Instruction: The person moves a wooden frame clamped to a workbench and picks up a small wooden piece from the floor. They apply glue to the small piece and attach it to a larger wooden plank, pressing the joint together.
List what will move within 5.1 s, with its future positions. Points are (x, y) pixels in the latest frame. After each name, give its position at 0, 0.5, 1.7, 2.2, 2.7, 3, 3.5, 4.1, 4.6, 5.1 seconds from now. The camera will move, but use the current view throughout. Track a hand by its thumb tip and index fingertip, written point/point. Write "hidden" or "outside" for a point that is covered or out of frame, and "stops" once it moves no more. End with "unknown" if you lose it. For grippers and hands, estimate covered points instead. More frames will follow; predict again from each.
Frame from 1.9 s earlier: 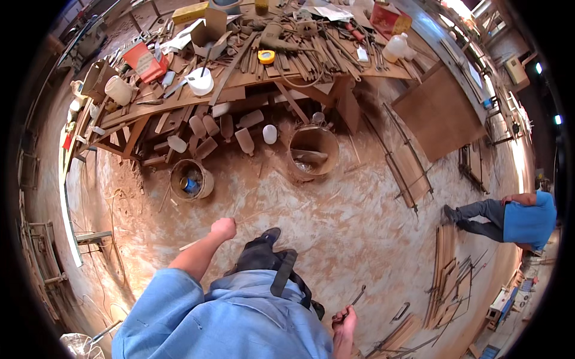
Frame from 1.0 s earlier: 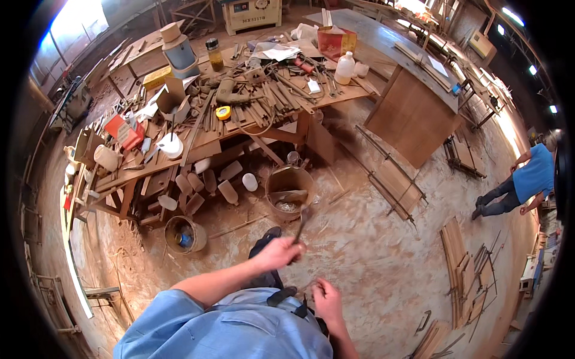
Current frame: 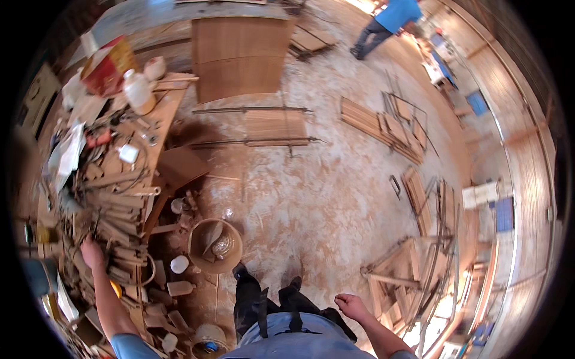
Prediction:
left hand: (91, 241)/(90, 236) (212, 286)/(213, 273) (283, 306)/(302, 289) (275, 307)/(294, 288) (276, 294)/(292, 279) (275, 296)/(290, 276) (268, 291)/(285, 281) (295, 284)/(303, 277) (326, 291)/(330, 285) (363, 261)/(366, 250)
right hand: (335, 300)/(335, 298) (324, 328)/(315, 321) (359, 319)/(357, 308) (352, 313)/(349, 302) (347, 307)/(344, 295) (346, 304)/(343, 290) (344, 323)/(342, 306) (335, 343)/(346, 319) (376, 338)/(383, 326) (415, 312)/(418, 315)

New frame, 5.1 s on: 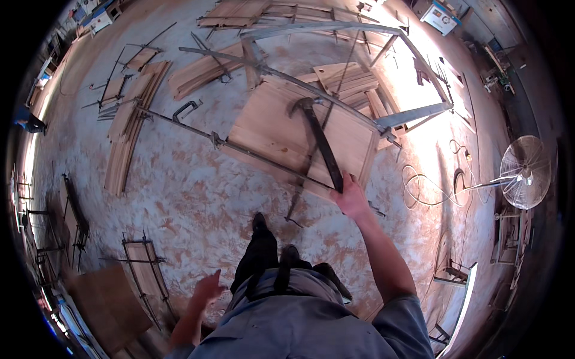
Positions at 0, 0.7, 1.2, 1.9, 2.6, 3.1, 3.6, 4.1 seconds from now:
claw hammer with black handle: (321, 141) (321, 145) (346, 208) (348, 292) (296, 322) outside outside hidden
left hand: (227, 289)/(217, 270) (216, 232)/(212, 217) (219, 216)/(218, 201) (267, 232)/(274, 214) (271, 242)/(285, 238) (280, 264)/(286, 256) (329, 300)/(334, 289) (305, 311)/(315, 300)
right hand: (333, 190)/(344, 174) (327, 173)/(337, 174) (329, 239)/(338, 236) (331, 306)/(335, 307) (282, 326)/(277, 329) outside outside outside

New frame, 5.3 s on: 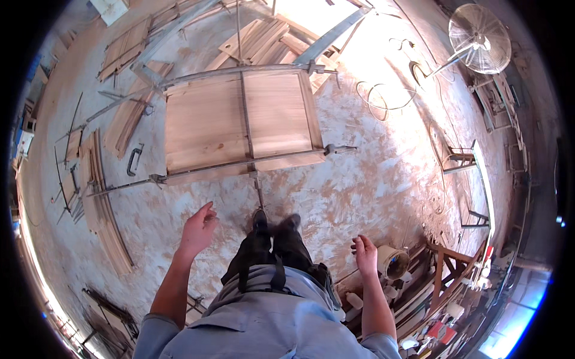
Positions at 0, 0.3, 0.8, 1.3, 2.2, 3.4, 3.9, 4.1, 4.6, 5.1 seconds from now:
wooden framed panel with bar clamps: (243, 119) (243, 119) (243, 119) (243, 119) (246, 123) (248, 104) (245, 134) (245, 135) (246, 146) (244, 133)
left hand: (214, 221)/(211, 204) (193, 190)/(187, 176) (164, 138)/(156, 139) (166, 133)/(166, 137) (255, 137)/(246, 112) (245, 105)/(228, 82) (240, 84)/(227, 71) (239, 84)/(227, 71) (244, 86)/(232, 74) (169, 124)/(162, 128)
right hand: (358, 238)/(358, 235) (366, 193)/(360, 195) (367, 148)/(365, 150) (373, 150)/(370, 154) (355, 148)/(346, 159) (351, 84)/(354, 90) (334, 76)/(338, 90) (334, 76)/(338, 88) (337, 78)/(339, 89) (325, 117)/(322, 130)

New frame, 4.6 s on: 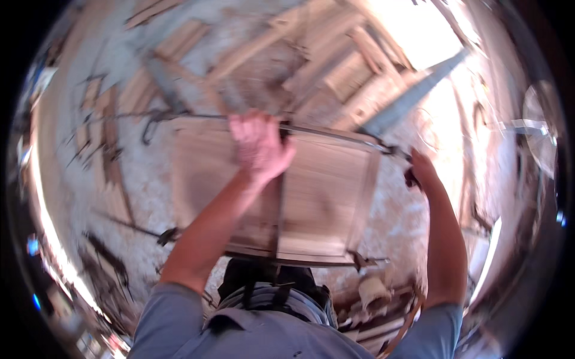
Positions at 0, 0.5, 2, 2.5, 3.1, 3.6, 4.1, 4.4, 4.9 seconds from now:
wooden framed panel with bar clamps: (274, 190) (275, 184) (263, 227) (249, 276) (205, 309) (169, 307) (155, 303) (159, 305) (177, 293)
left hand: (288, 139)/(274, 118) (180, 156)/(172, 154) (155, 227)/(167, 221) (178, 301)/(187, 302) (191, 332)/(201, 330) (183, 333)/(187, 327) (175, 319)/(182, 312) (180, 320)/(186, 315) (197, 315)/(202, 311)
right hand: (410, 148)/(405, 159) (376, 195)/(365, 202) (369, 223)/(363, 227) (347, 229)/(347, 240) (220, 275)/(230, 262) (143, 265)/(153, 257) (119, 273)/(127, 269) (128, 281)/(135, 278) (152, 270)/(159, 269)

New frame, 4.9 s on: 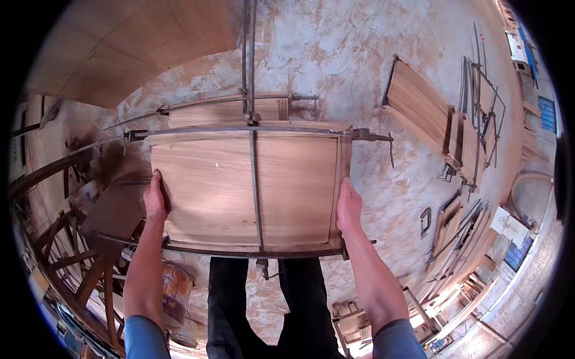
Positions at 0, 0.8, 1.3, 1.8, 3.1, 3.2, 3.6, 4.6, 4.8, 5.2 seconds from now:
wooden framed panel with bar clamps: (252, 190) (238, 143) (240, 142) (226, 133) stops
left hand: (156, 172)/(163, 175) (160, 138)/(165, 141) (168, 139)/(171, 145) (206, 206)/(192, 193) outside outside outside outside outside outside
right hand: (346, 179)/(334, 189) (308, 130)/(304, 144) (307, 130)/(304, 140) (304, 182)/(315, 173) outside outside outside outside outside outside

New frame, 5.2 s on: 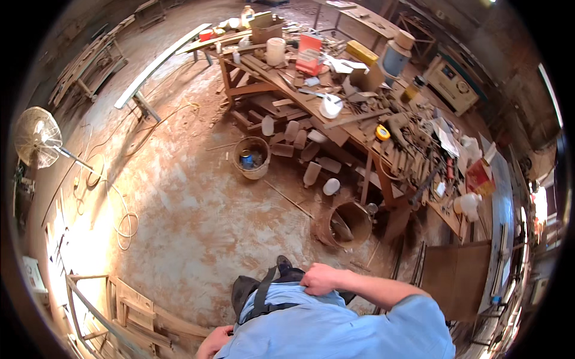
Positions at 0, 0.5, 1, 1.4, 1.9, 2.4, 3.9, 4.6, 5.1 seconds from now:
left hand: (241, 337)/(244, 331) (202, 272)/(209, 268) (204, 264)/(208, 273) (206, 249)/(208, 261) (178, 225)/(183, 232) (160, 223)/(168, 226) (89, 136)/(89, 135) (92, 95)/(92, 99) (105, 53)/(105, 54)
right hand: (307, 290)/(308, 288) (292, 241)/(291, 240) (327, 281)/(326, 289) (327, 252)/(327, 260) (299, 241)/(301, 240) (231, 148)/(234, 151) (110, 89)/(113, 90) (129, 59)/(129, 61) (130, 51)/(130, 53)

